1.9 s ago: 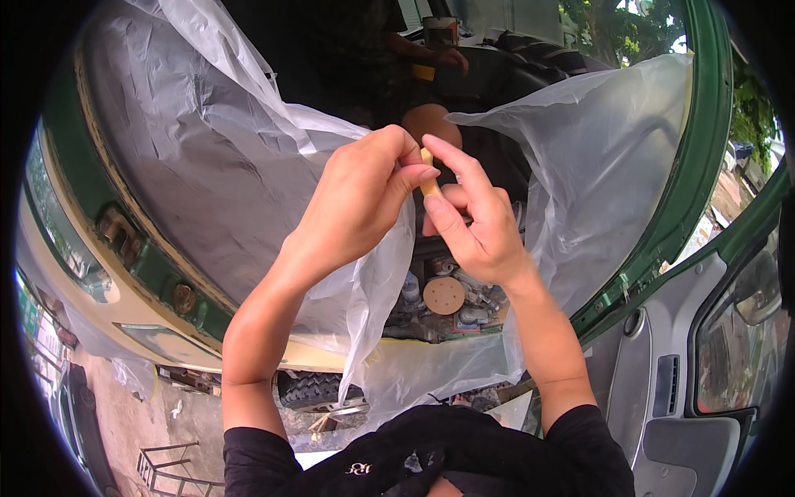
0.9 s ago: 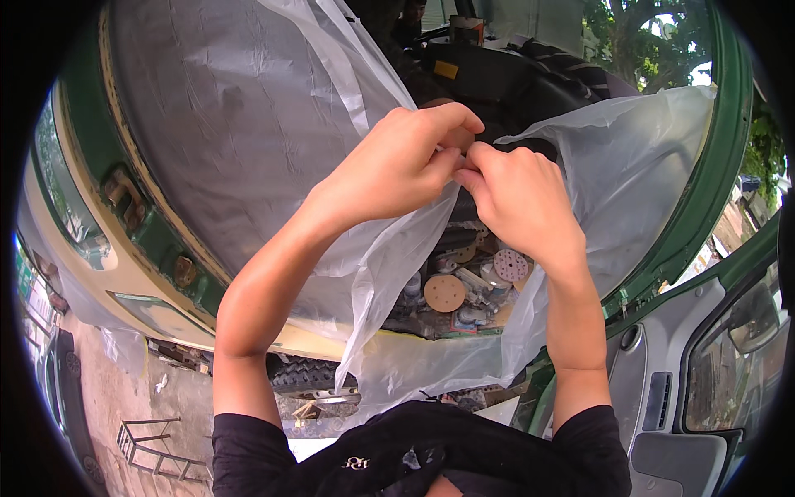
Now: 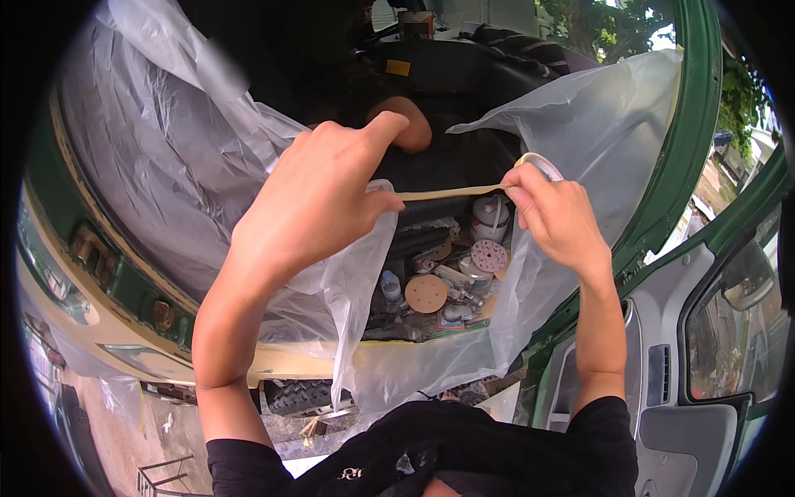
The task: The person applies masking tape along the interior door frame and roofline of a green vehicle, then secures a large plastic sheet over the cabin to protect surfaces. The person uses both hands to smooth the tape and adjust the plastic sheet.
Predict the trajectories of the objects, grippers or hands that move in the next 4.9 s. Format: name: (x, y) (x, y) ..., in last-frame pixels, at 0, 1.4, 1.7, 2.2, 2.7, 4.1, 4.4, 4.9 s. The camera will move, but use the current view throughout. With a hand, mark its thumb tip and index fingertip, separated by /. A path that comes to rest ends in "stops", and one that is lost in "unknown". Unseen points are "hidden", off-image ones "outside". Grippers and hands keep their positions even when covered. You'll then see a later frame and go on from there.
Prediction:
yellow masking tape roll: (537, 170) (521, 192) (535, 238) (561, 222) (550, 199) hidden hidden (548, 324)
large translucent plastic sheet: (224, 180) (554, 158) (517, 159) (436, 177) (441, 196) (386, 216) (422, 211) (356, 207)
left hand: (388, 192)/(403, 136) (536, 116)/(518, 88) (443, 133)/(445, 112) (422, 147)/(435, 138) (424, 166)/(460, 172) (514, 178)/(511, 171) (516, 171)/(519, 161) (416, 365)/(430, 351)
right hand: (512, 189)/(515, 188) (499, 205)/(507, 205) (512, 223)/(523, 230) (533, 201)/(549, 215) (523, 181)/(541, 193) (537, 177)/(524, 178) (557, 178)/(544, 181) (541, 327)/(544, 307)

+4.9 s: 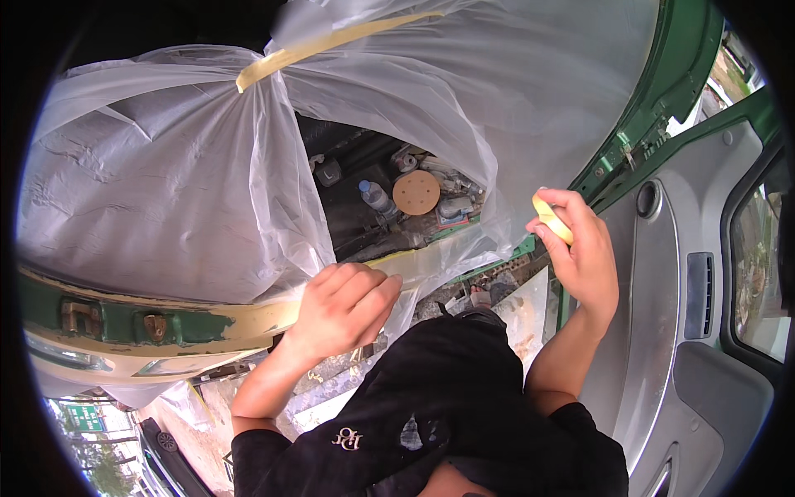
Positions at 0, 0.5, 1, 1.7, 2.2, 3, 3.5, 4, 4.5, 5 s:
yellow masking tape roll: (553, 220) (500, 265) (421, 326) (391, 365) (400, 388) (417, 363) (406, 342) (385, 351) (408, 350) (403, 349)
large translucent plastic sheet: (255, 137) (255, 137) (255, 137) (320, 244) (343, 307) stops
stack of pink and yellow sanding discs: hidden hidden (470, 144) (470, 144) (492, 137) (489, 128) (422, 315) (454, 344) (480, 407) (549, 406)
left hand: (386, 298)/(396, 281) (366, 310)/(349, 307) (416, 329)/(421, 324) (387, 364)/(381, 346) (405, 388)/(402, 382) (423, 367)/(415, 354) (415, 346)/(410, 327) (394, 346)/(396, 333) (412, 357)/(420, 351) (406, 356)/(415, 348)
right hand: (544, 225)/(544, 197) (464, 235)/(475, 224) (421, 330)/(407, 297) (512, 185)/(551, 170) (499, 162)/(514, 127) (498, 143)/(500, 142) (446, 327)/(443, 318) (460, 375)/(465, 366) (483, 424)/(488, 420) (504, 409)/(520, 409)

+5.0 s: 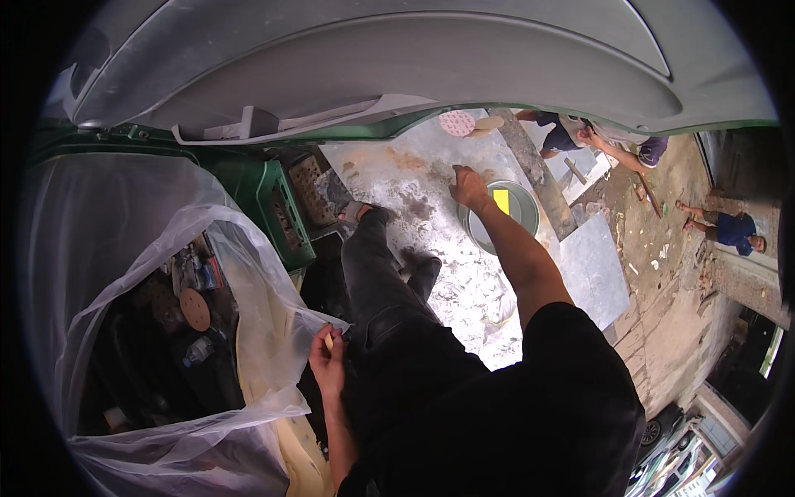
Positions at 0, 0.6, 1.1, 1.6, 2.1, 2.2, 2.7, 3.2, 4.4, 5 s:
yellow masking tape roll: (329, 340) (300, 293) (199, 244) (163, 227) (197, 217) (200, 222) (182, 173) (271, 282) (247, 303) (362, 376)
large translucent plastic sheet: (255, 311) (255, 311) (225, 406) (233, 399) (217, 374) (218, 376) (233, 379) (221, 441) (234, 427) (258, 428)
left hand: (339, 337)/(332, 325) (288, 355)/(268, 361) (286, 389)/(284, 396) (268, 391)/(264, 405) (270, 344)/(262, 347) (283, 348)/(277, 352) (317, 346)/(319, 360) (282, 452)/(272, 447) (275, 401)/(260, 405) (229, 274)/(221, 270)
right hand: (453, 189)/(456, 167) (283, 293)/(281, 300) (178, 254)/(166, 232) (146, 228)/(143, 220) (185, 211)/(174, 209) (187, 214)/(177, 215) (169, 164)/(163, 164) (255, 298)/(246, 291) (228, 317)/(227, 308) (348, 373)/(336, 371)

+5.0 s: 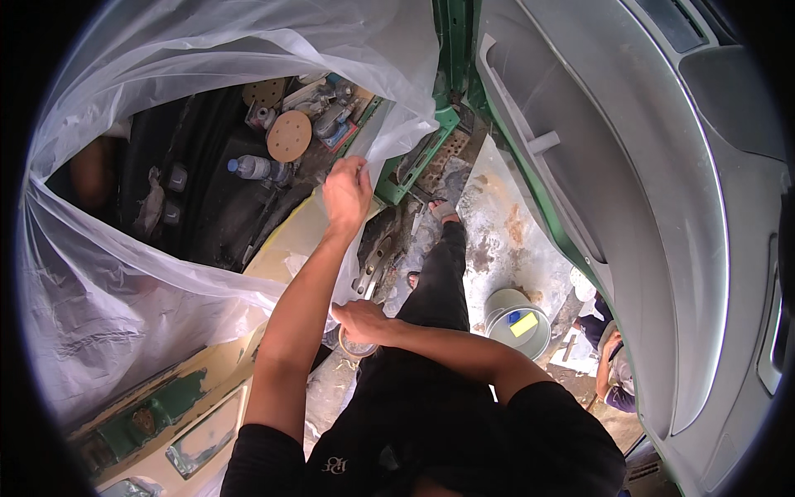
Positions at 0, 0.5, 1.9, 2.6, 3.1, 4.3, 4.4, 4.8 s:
yellow masking tape roll: (358, 340) (407, 138) (390, 162) (397, 164) (404, 165) (368, 167) (362, 163) (353, 175)
large translucent plastic sheet: (236, 292) (247, 288) (303, 90) (291, 139) (296, 151) (205, 230) (217, 207) (241, 184)
left hand: (365, 173)/(363, 162) (369, 234)/(367, 238) (373, 149)/(373, 140) (380, 219)/(378, 215) (435, 187)/(428, 164) (279, 231)/(259, 222) (292, 214)/(276, 204) (316, 177)/(312, 176)
right hand: (351, 328)/(342, 317) (398, 115)/(442, 100) (385, 155)/(397, 125) (380, 162)/(395, 142) (408, 141)/(406, 128) (357, 149)/(341, 142) (351, 147)/(334, 142) (332, 162)/(325, 160)

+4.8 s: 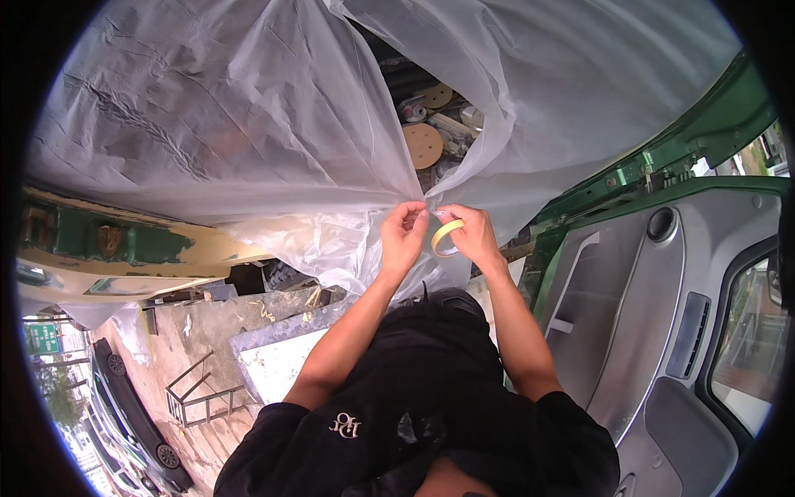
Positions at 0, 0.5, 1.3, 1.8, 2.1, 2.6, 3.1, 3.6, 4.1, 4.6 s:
yellow masking tape roll: (448, 237) (481, 249) (475, 243) (482, 243) (484, 243) (480, 244) (488, 261) (475, 275) hidden hidden
large translucent plastic sheet: (373, 155) (368, 178) (352, 194) (350, 193) (353, 189) (351, 189) (350, 183) (353, 181) (387, 158) (401, 149)
left hand: (427, 214)/(424, 210) (425, 228)/(420, 225) (465, 255)/(462, 243) (457, 245)/(459, 238) (458, 244)/(458, 235) (469, 250)/(462, 237) (466, 244)/(459, 239) (438, 235)/(432, 222) (403, 197)/(415, 185) (419, 199)/(424, 188)
right hand: (445, 215)/(441, 208) (480, 249)/(479, 232) (468, 266)/(491, 219) (466, 263)/(487, 219) (467, 260)/(489, 216) (471, 260)/(490, 223) (487, 261)/(486, 255) (469, 277)/(467, 284) (414, 207)/(422, 216) (417, 194)/(437, 202)

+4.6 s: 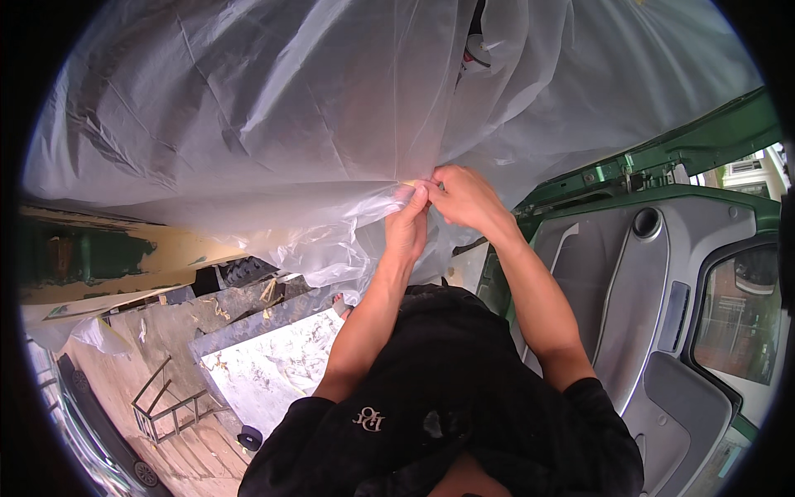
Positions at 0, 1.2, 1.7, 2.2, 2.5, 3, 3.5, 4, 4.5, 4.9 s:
yellow masking tape roll: hidden hidden hidden hidden hidden (467, 260) (406, 279) (474, 219) (511, 221) (538, 175)
large translucent plastic sheet: (385, 137) (341, 153) (340, 148) (333, 146) (333, 146) (328, 180) (305, 184) (331, 127) (349, 107) (369, 120)
left hand: (418, 191)/(421, 179) (426, 190)/(428, 180) (465, 190)/(458, 171) (464, 167)/(455, 162) (465, 163)/(454, 153) (374, 292)/(394, 276) (379, 286)/(395, 281) (426, 212)/(436, 177) (380, 176)/(396, 162) (395, 150)/(409, 142)
right hand: (419, 186)/(435, 195) (496, 185)/(500, 188) (486, 179)/(491, 187) (491, 179)/(490, 181) (494, 171)/(492, 172) (455, 263)/(470, 243) (412, 254)/(411, 254) (493, 192)/(493, 187) (527, 183)/(527, 181) (472, 182)/(514, 150)

